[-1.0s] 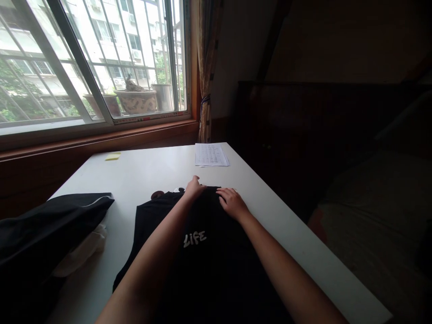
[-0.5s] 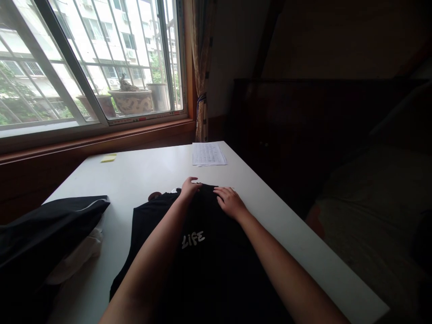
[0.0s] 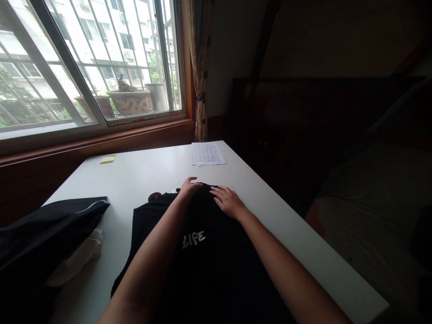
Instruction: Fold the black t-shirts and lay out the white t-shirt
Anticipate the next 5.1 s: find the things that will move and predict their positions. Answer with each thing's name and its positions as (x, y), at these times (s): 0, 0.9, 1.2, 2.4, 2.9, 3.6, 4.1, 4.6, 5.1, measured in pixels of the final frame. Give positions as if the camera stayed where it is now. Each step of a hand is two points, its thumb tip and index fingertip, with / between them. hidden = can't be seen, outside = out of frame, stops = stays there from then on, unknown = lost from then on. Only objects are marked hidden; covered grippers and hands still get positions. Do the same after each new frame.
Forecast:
left hand: (201, 182)/(199, 181) (206, 199)/(209, 190) (205, 200)/(206, 188) (207, 199)/(206, 189) (208, 201)/(205, 188) (182, 198)/(182, 185) (159, 235)/(159, 216) (144, 216)/(145, 204) (139, 209)/(137, 197)
right hand: (215, 198)/(210, 191) (214, 200)/(210, 191) (214, 201)/(212, 190) (217, 199)/(215, 189) (216, 202)/(216, 189) (216, 201)/(216, 189) (216, 206)/(215, 194) (211, 206)/(213, 194) (213, 203)/(212, 193)

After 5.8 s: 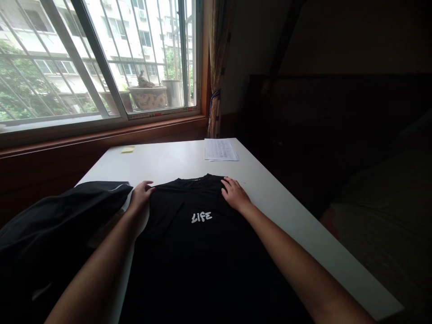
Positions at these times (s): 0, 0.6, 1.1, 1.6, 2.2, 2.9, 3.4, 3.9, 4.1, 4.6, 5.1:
black t-shirt with white and yellow print: (206, 252) (205, 248) (201, 236) (204, 237) (206, 240) (238, 235) (236, 239) (223, 240) (221, 239) (220, 239) (216, 236)
left hand: (155, 188)/(154, 183) (152, 188)/(152, 184) (143, 187)/(141, 184) (143, 187)/(141, 184) (144, 188)/(142, 184) (148, 203)/(147, 196) (127, 268)/(129, 247) (108, 301)/(114, 271) (142, 228)/(146, 221) (163, 191)/(162, 191) (155, 190)/(156, 191)
right hand: (223, 188)/(222, 180) (232, 185)/(228, 181) (216, 172)/(213, 171) (229, 185)/(231, 175) (283, 249)/(282, 231) (297, 216)/(297, 209) (277, 194)/(277, 185) (250, 185)/(250, 176) (258, 187)/(259, 180) (268, 187)/(266, 184) (256, 180)/(254, 175)

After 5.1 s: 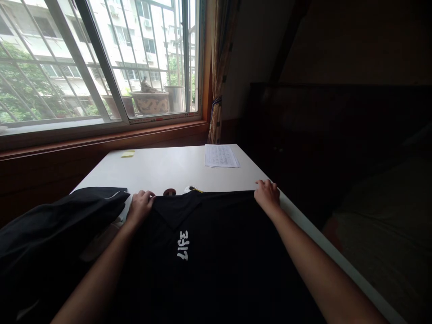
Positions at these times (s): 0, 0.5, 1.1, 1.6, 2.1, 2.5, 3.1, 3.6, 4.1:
left hand: (154, 197)/(155, 198) (154, 199)/(155, 198) (146, 199)/(150, 198) (166, 210)/(166, 197) (159, 210)/(158, 198) (157, 211)/(157, 198) (179, 220)/(180, 206) (175, 216)/(172, 202) (176, 216)/(173, 202)
right hand: (258, 189)/(255, 184) (198, 191)/(198, 190) (198, 187)/(195, 189) (185, 206)/(183, 195) (192, 209)/(190, 196) (205, 220)/(201, 205) (202, 250)/(197, 225) (243, 199)/(245, 189) (259, 190)/(260, 183)

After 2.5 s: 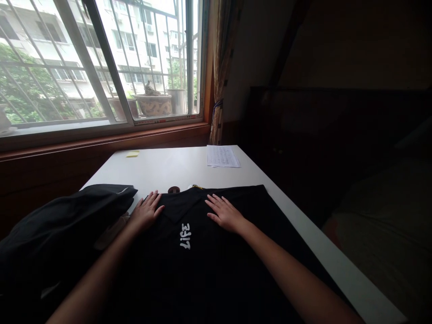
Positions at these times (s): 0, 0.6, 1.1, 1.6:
left hand: (162, 207)/(162, 195) (184, 215)/(185, 202) (180, 211)/(177, 199) (180, 211)/(177, 199)
right hand: (208, 215)/(205, 201) (206, 242)/(201, 219) (244, 196)/(246, 187) (259, 188)/(260, 182)

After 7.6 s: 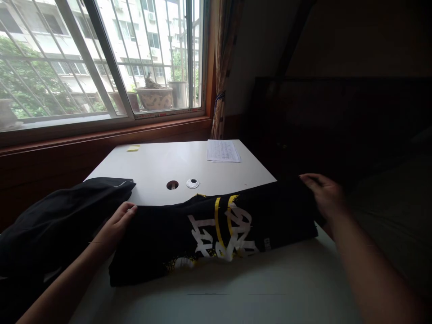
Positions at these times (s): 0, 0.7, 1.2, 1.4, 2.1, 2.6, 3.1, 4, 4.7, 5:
black t-shirt with white and yellow print: (216, 229) (211, 224) (208, 224) stops
left hand: (137, 209)/(137, 213) (155, 206)/(151, 204) (151, 219)/(155, 213) (150, 220)/(154, 219) (147, 206)/(148, 201) (145, 207)/(150, 201) (165, 209)/(168, 207) (152, 217)/(157, 219) (152, 207)/(153, 207) (151, 205)/(150, 206)

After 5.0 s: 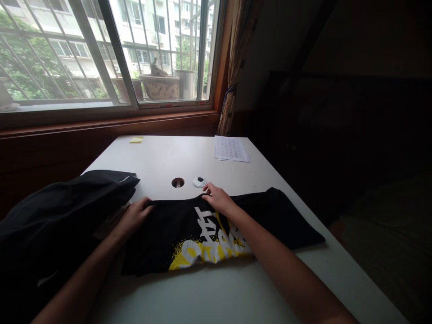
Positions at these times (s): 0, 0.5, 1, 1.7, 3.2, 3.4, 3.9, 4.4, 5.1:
left hand: (157, 205)/(155, 206) (152, 208)/(152, 196) (149, 206)/(148, 195) (149, 204)/(152, 196) (211, 203)/(212, 202) (213, 203)/(212, 202) (211, 199)/(211, 198) (209, 198)/(211, 193) (212, 201)/(216, 192)
right hand: (204, 197)/(204, 192) (185, 207)/(181, 199) (175, 210)/(170, 201) (212, 202)/(207, 196) (278, 194)/(277, 188) (278, 192)/(278, 190) (300, 190)/(302, 187) (282, 189)/(287, 183) (317, 230)/(314, 216)

